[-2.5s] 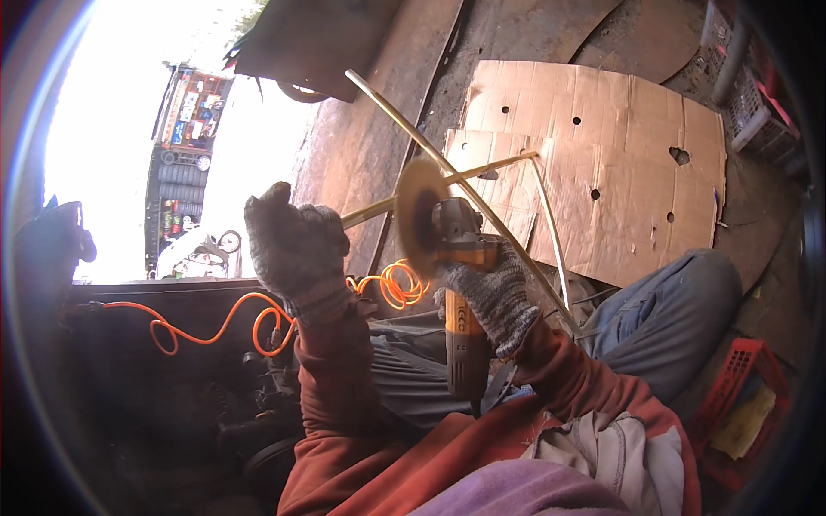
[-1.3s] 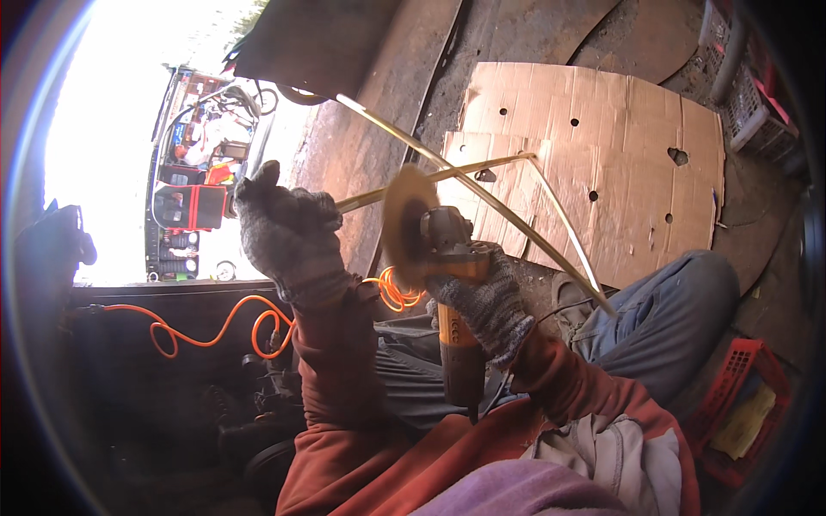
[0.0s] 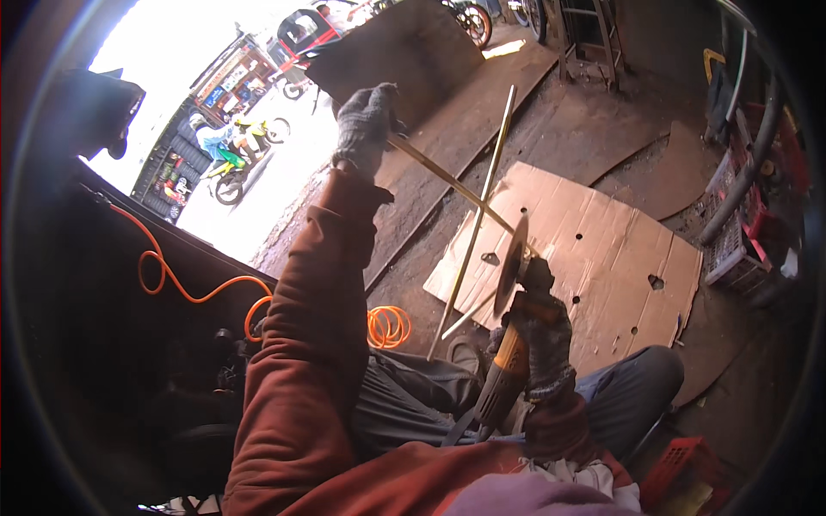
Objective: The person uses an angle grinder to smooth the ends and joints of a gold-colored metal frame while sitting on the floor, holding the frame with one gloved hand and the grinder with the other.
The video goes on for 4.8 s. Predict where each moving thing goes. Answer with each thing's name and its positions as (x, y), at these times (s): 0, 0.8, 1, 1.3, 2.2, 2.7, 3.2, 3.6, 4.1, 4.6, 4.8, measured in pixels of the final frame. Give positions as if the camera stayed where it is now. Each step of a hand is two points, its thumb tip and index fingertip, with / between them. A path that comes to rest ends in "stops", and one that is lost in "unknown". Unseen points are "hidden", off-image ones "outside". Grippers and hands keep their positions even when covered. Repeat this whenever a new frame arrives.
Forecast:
gold metal rod frame: (483, 205) (489, 233) (493, 234) (494, 238) (503, 244) (503, 238) (507, 241) (503, 240) stops
orange angle grinder: (516, 338) (450, 341) (465, 330) (463, 337) (471, 341) (474, 336) (468, 340) (474, 336) (474, 336) (472, 336) (463, 343)
left hand: (393, 89)/(397, 102) (380, 167)/(377, 194) (388, 176)/(382, 197) (381, 202)/(390, 193) (384, 209)/(391, 212) (390, 192)/(387, 198) (394, 201)/(396, 206) (389, 199)/(385, 204) (382, 201)/(383, 206) (385, 199)/(384, 206) (387, 194)/(387, 201)
right hand: (515, 314)/(530, 297) (434, 315)/(456, 295) (458, 302)/(476, 293) (454, 308)/(475, 295) (465, 313)/(481, 300) (468, 308)/(483, 294) (462, 313)/(479, 300) (467, 307)/(482, 297) (469, 309)/(484, 297) (465, 310)/(481, 299) (453, 317)/(474, 298)

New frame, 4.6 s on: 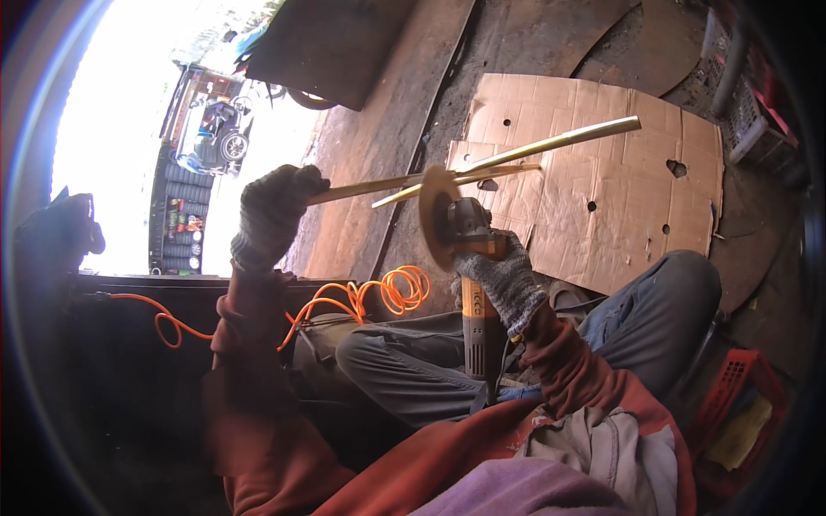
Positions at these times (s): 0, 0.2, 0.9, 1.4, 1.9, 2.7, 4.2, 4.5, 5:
gold metal rod frame: (461, 173) (460, 170) (460, 171) (473, 163) (469, 163) (482, 159) (452, 175) (448, 174) (450, 167)
orange angle grinder: (474, 286) (462, 299) (472, 283) (481, 290) (475, 290) (477, 286) (489, 285) (484, 281) (490, 276)
left hand: (312, 182)/(318, 187) (313, 175)/(319, 181) (312, 194)/(320, 189) (338, 156)/(329, 162) (252, 128)/(290, 108) (275, 120)/(303, 99) (274, 187)/(295, 159) (270, 180)/(297, 161) (270, 154)/(293, 144)
right hand: (456, 261)/(474, 241) (441, 274)/(462, 244) (456, 252)/(473, 236) (467, 261)/(481, 244) (461, 262)/(477, 245) (462, 257)/(469, 235) (472, 258)/(487, 239) (464, 253)/(486, 234) (465, 247)/(489, 230)

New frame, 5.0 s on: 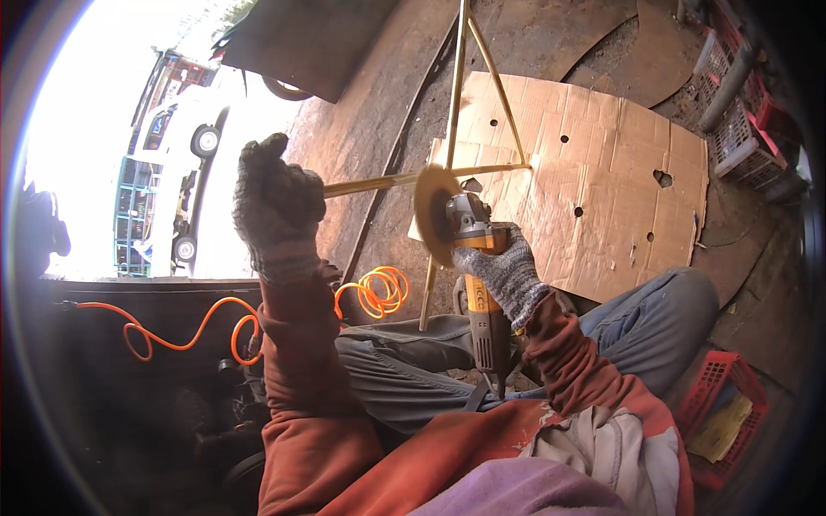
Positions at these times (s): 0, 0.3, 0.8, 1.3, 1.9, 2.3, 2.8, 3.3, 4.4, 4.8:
gold metal rod frame: (450, 172) (443, 172) (438, 165) (458, 126) (469, 164) (468, 159) (497, 162) (483, 167) (482, 175) (487, 175)
orange angle grinder: (480, 284) (480, 293) (493, 292) (563, 279) (503, 322) (511, 307) (487, 298) (483, 292) (478, 306) (489, 296)
left hand: (249, 150)/(276, 139) (245, 148)/(273, 136) (254, 121)/(283, 110) (455, 224)/(440, 213) (384, 198)/(359, 206) (329, 153)/(317, 159) (253, 107)/(303, 87) (247, 156)/(263, 133) (240, 160)/(287, 146) (252, 162)/(277, 147)
right hand: (456, 254)/(478, 235) (456, 265)/(479, 246) (480, 264)/(496, 245) (569, 241)/(573, 225) (484, 299)/(503, 252) (500, 275)/(516, 249) (467, 274)/(491, 243) (463, 267)/(487, 241) (458, 279)/(485, 249) (473, 269)/(493, 245)

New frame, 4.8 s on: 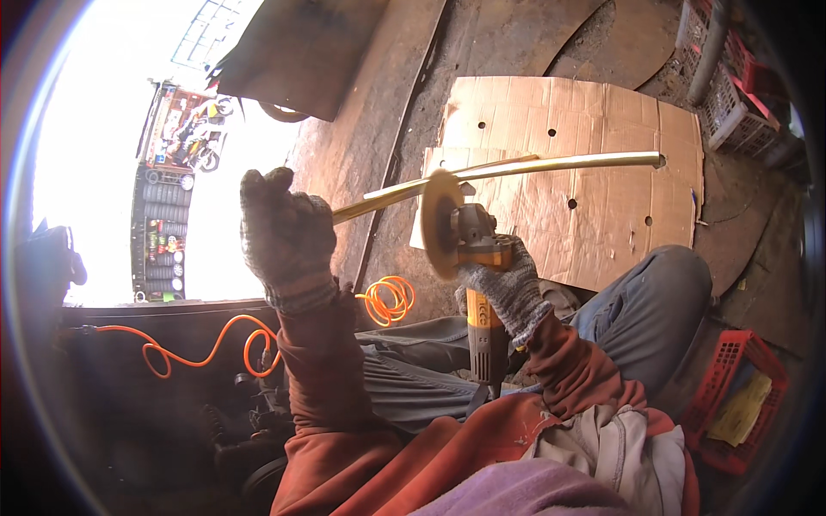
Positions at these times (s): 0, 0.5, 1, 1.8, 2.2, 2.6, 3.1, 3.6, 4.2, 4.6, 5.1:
gold metal rod frame: (457, 177) (401, 183) (431, 168) (479, 171) (486, 171) (508, 173) (472, 169) (482, 169) (482, 161) (473, 161) (465, 160)
orange angle grinder: (480, 294) (470, 299) (462, 289) (464, 287) (465, 289) (467, 278) (449, 290) (455, 273) (467, 284) (474, 276) (476, 280)
left hand: (243, 187)/(263, 173) (270, 162)/(305, 167) (230, 144)/(272, 134) (260, 150)/(278, 141) (263, 144)/(296, 141) (295, 134)/(336, 136) (272, 159)/(291, 139) (264, 162)/(292, 156) (268, 143)/(289, 140) (302, 154)/(308, 145) (263, 138)/(296, 136)
right hand: (462, 268)/(481, 244) (452, 274)/(469, 242) (443, 264)/(451, 244) (453, 254)/(459, 241) (459, 255)/(462, 243) (476, 247)/(468, 240) (455, 255)/(449, 250) (465, 235)/(463, 218) (457, 251)/(461, 240) (465, 242)/(471, 229) (464, 249)/(473, 237)

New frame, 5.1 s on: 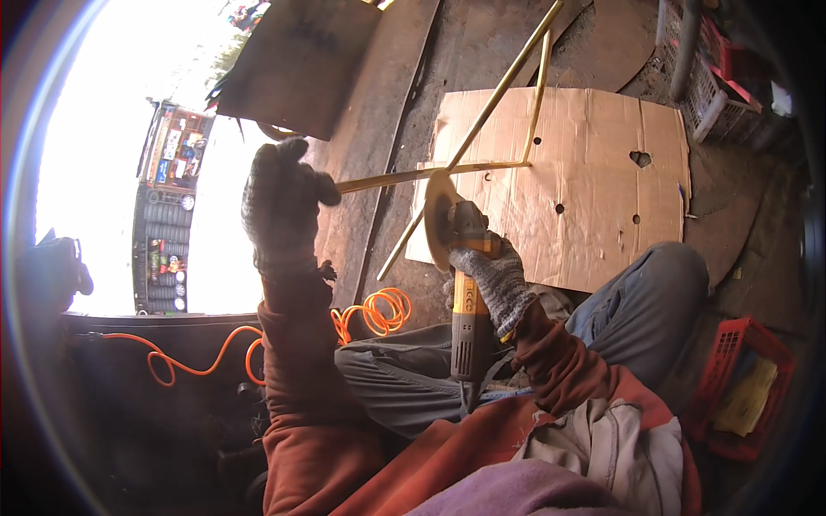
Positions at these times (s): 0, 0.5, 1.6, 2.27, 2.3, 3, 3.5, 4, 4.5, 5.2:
gold metal rod frame: (449, 169) (458, 175) (466, 170) (450, 170) (450, 170) (451, 166) (460, 160) (463, 166) (456, 171) (451, 172)
orange angle grinder: (469, 284) (466, 287) (469, 285) (467, 287) (467, 287) (466, 285) (463, 282) (461, 279) (449, 277) (457, 281)
left hand: (266, 153)/(295, 152) (241, 181)/(277, 161) (246, 166)/(283, 151) (248, 157)/(276, 147) (248, 158)/(275, 148) (247, 151)/(273, 142) (247, 143)/(275, 136) (260, 154)/(294, 141) (269, 157)/(290, 145) (245, 164)/(276, 153)
right hand: (455, 254)/(464, 243) (451, 259)/(466, 244) (456, 255)/(472, 239) (450, 259)/(468, 245) (450, 257)/(468, 243) (448, 258)/(464, 240) (446, 254)/(461, 232) (446, 247)/(457, 234) (443, 240)/(445, 230) (446, 249)/(459, 235)

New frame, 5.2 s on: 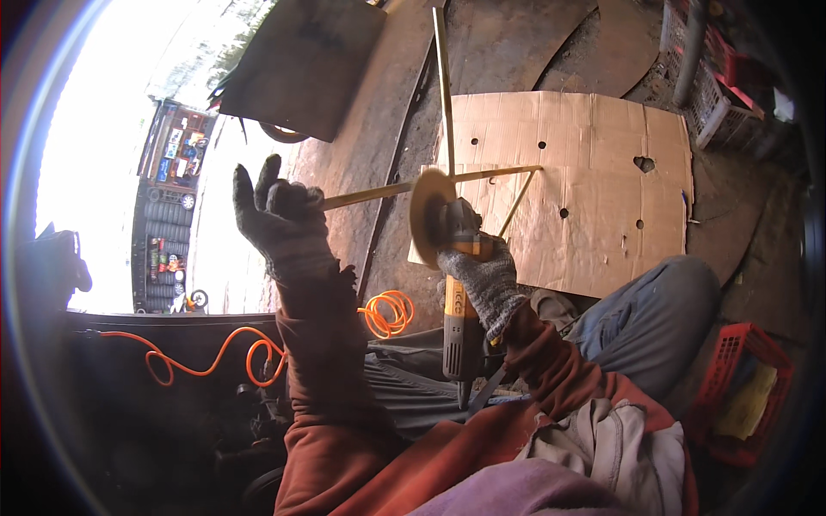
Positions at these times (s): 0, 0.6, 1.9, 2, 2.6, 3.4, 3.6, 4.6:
gold metal rod frame: (453, 178) (458, 175) (338, 267) (319, 284) (353, 329) (323, 270) (348, 246) (344, 243)
orange angle grinder: (458, 286) (470, 286) (563, 201) (541, 212) (513, 197) (569, 169) (546, 192) (519, 190)
left hand: (251, 166)/(281, 156) (251, 168)/(273, 158) (220, 170)/(286, 166) (194, 225)/(266, 212) (209, 235)/(252, 205) (221, 199)/(263, 178) (248, 227)/(255, 205) (262, 263)/(283, 271)
right hand: (447, 254)/(460, 241) (451, 257)/(472, 244) (565, 267)/(537, 175) (545, 268)/(519, 179) (522, 237)/(504, 172) (551, 206)/(542, 151) (531, 225)/(531, 179) (503, 220)/(508, 186)

